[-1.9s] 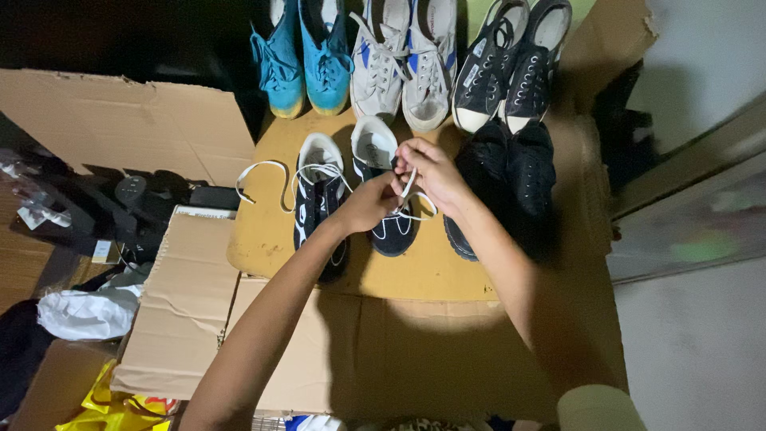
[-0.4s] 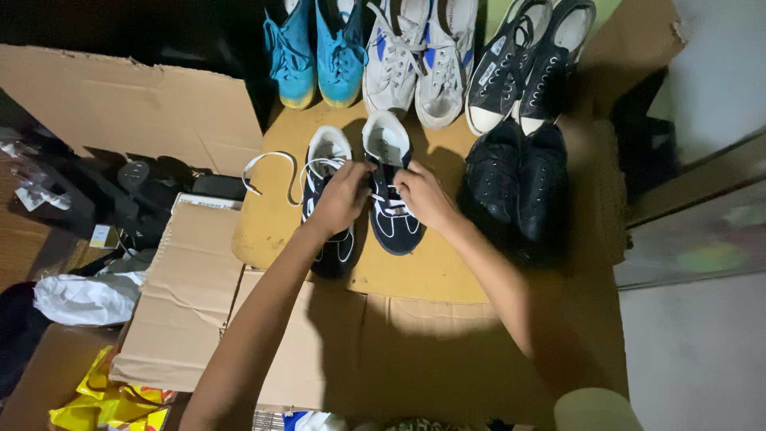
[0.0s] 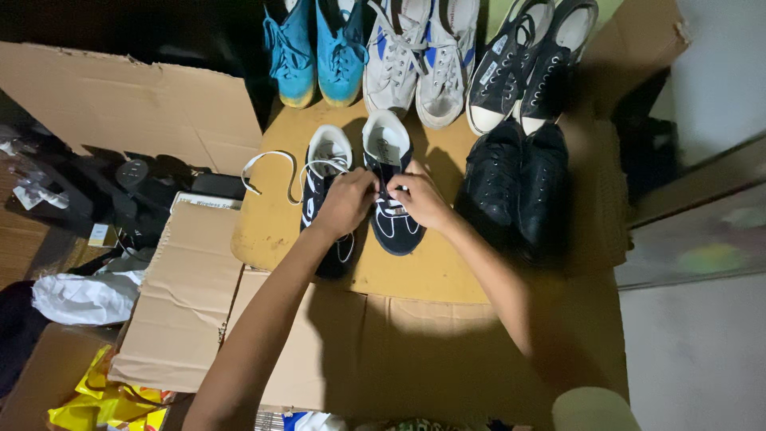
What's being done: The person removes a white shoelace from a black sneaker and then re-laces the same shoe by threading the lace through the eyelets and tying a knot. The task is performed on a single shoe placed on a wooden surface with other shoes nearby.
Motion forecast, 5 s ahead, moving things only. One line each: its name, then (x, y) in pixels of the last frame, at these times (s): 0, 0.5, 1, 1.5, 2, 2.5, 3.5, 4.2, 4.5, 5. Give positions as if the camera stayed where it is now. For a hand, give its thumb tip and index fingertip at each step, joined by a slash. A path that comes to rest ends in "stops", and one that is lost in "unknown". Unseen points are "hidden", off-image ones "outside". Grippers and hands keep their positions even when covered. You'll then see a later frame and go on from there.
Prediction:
white shoelace: (387, 202) (387, 203) (387, 203) (389, 201) (365, 187) (390, 200) (362, 186) (384, 197) stops
left hand: (376, 196)/(373, 187) (372, 195)/(371, 188) (375, 199)/(375, 189) (358, 177)/(357, 169) (220, 120)/(210, 114) (375, 194)/(372, 176) (279, 150)/(277, 142) (374, 194)/(372, 178) (375, 191)/(374, 181) (376, 196)/(378, 188)
right hand: (393, 193)/(392, 191) (386, 199)/(388, 193) (387, 197)/(390, 193) (406, 180)/(399, 183) (416, 175)/(405, 182) (411, 179)/(402, 185) (413, 178)/(403, 184) (411, 192)/(399, 184) (407, 200)/(401, 187) (396, 189)/(399, 188)

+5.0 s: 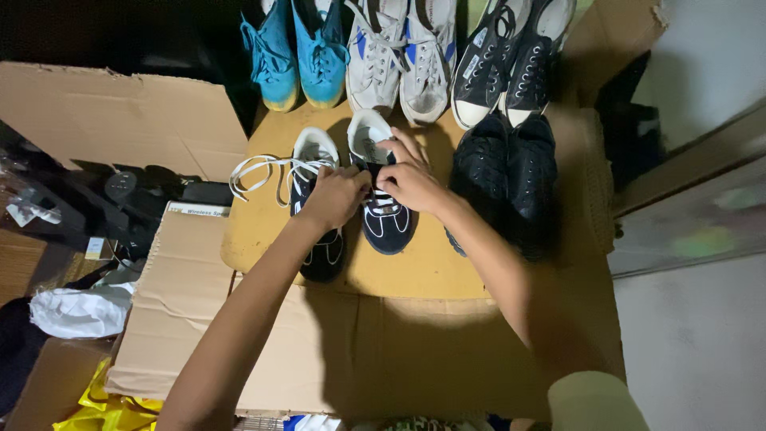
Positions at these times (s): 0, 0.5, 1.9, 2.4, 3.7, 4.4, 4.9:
white shoelace: (375, 201) (375, 202) (376, 202) (378, 204) (374, 204) (357, 186) (372, 166)
left hand: (363, 196)/(365, 188) (354, 201)/(367, 190) (363, 195)/(361, 189) (365, 191)/(363, 184) (346, 203)/(353, 188) (346, 133)/(347, 126) (345, 195)/(352, 200)
right hand: (383, 188)/(386, 187) (377, 199)/(376, 186) (377, 196)/(380, 191) (380, 192)/(386, 188) (381, 197)/(382, 184) (384, 155)/(381, 161) (402, 107)/(387, 115)

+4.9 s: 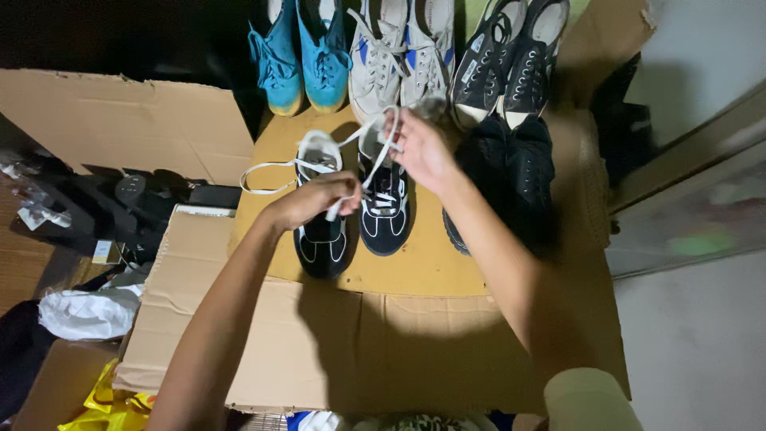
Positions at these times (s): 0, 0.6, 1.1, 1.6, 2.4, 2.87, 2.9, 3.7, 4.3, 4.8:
white shoelace: (375, 168) (363, 195) (357, 188) (352, 186) (369, 202) (382, 213) (382, 213) (384, 210) (386, 209) (388, 201)
left hand: (348, 195)/(355, 200) (331, 179)/(334, 184) (359, 179)/(359, 188) (351, 171)/(359, 165) (368, 172)/(366, 173) (381, 197)/(382, 182) (382, 198)/(383, 183) (382, 197)/(385, 188) (387, 194)/(386, 187) (369, 192)/(382, 171)
right hand: (405, 110)/(390, 118) (398, 135)/(391, 165) (351, 202)/(356, 215) (343, 210)/(354, 214) (389, 209)/(387, 190) (398, 194)/(392, 182) (400, 190)/(392, 181) (401, 187)/(391, 182) (402, 193)/(401, 177) (413, 182)/(415, 180)

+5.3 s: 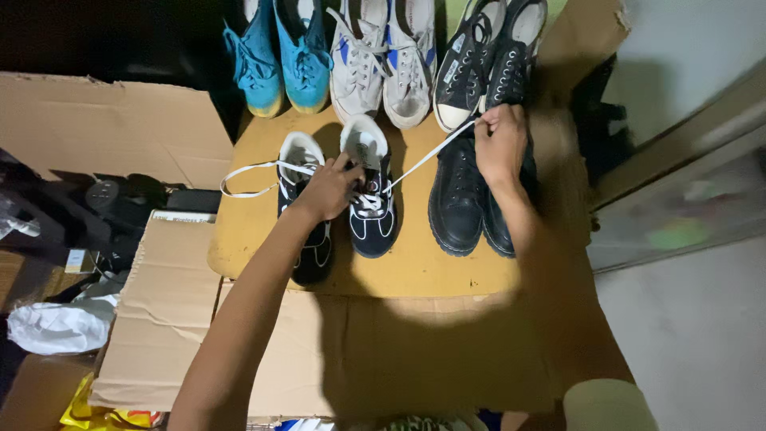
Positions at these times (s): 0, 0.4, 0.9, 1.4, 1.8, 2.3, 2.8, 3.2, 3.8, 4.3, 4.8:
white shoelace: (390, 187) (373, 199) (382, 196) (392, 188) (375, 204) (380, 196) (384, 194) (377, 202) stops
left hand: (347, 194)/(362, 176) (353, 193)/(362, 183) (354, 193)/(360, 185) (351, 191)/(358, 188) (355, 188)/(360, 185) (354, 189)/(359, 185) (362, 198)/(364, 189) (361, 206)/(368, 199) (375, 203)/(376, 196) (373, 202)/(374, 194) (372, 198)/(375, 192)
right hand: (480, 122)/(484, 121) (391, 192)/(396, 186) (410, 179)/(414, 175) (491, 122)/(498, 113) (387, 189)/(393, 182) (414, 172)/(412, 171) (446, 156)/(448, 145) (386, 193)/(392, 188) (391, 181)/(394, 192) (389, 199)/(392, 203) (387, 192)/(393, 190)

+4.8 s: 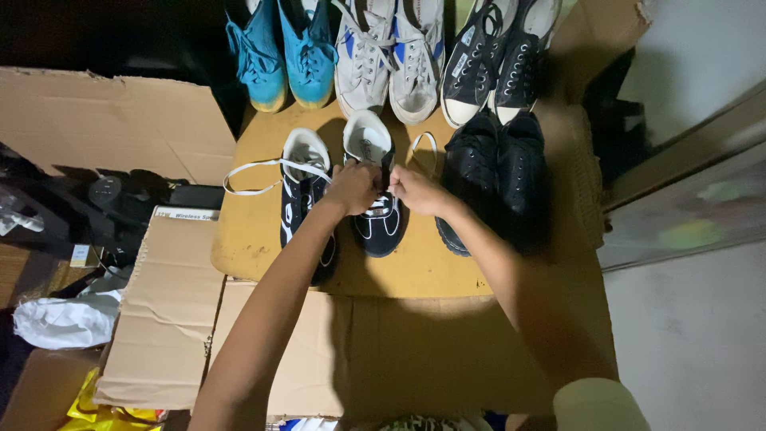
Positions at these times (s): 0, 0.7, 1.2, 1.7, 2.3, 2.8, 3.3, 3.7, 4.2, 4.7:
white shoelace: (382, 201) (380, 198) (380, 200) (382, 200) (383, 196) (384, 195) (392, 185) (423, 136) (443, 197) (382, 176)
left hand: (375, 193)/(378, 187) (375, 192)/(378, 184) (376, 198)/(378, 183) (379, 198)/(375, 187) (373, 192)/(375, 186) (364, 200)/(372, 190) (371, 184)/(377, 168) (417, 154)/(420, 149) (401, 205)/(400, 206) (385, 155)/(387, 160)
right hand: (391, 187)/(396, 185) (391, 191)/(394, 188) (386, 187)/(396, 190) (389, 194)/(391, 192) (399, 185)/(399, 186) (403, 183)/(404, 185) (424, 177)/(423, 170) (438, 91)/(436, 96) (466, 89)/(468, 84) (388, 181)/(385, 180)

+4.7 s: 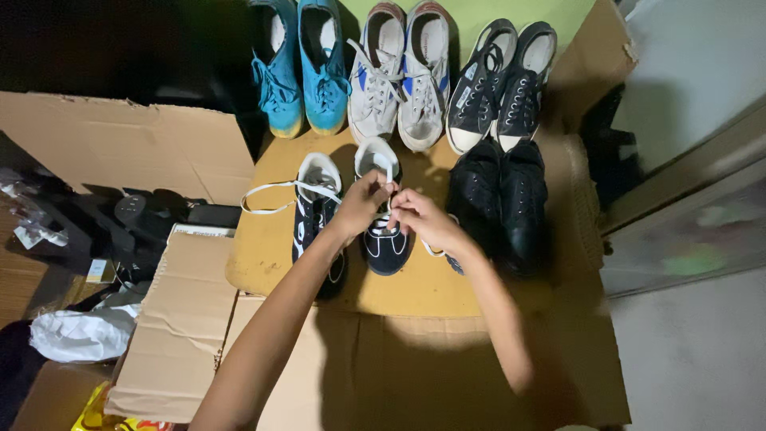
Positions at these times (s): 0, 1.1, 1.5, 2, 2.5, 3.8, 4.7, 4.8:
white shoelace: (389, 207) (377, 217) (376, 219) (375, 220) (374, 215) (367, 213) (377, 216) (374, 215)
left hand: (392, 188)/(394, 192) (358, 210)/(371, 186) (366, 212)/(361, 191) (362, 206)/(360, 197) (295, 169)/(293, 164) (271, 161)/(266, 147) (356, 207)/(357, 197) (353, 193)/(347, 187)
right hand: (394, 212)/(391, 211) (383, 204)/(382, 202) (380, 205)/(376, 201) (382, 204)/(378, 201) (396, 195)/(393, 198) (400, 196)/(395, 202) (405, 199)/(396, 202) (405, 200)/(397, 203)

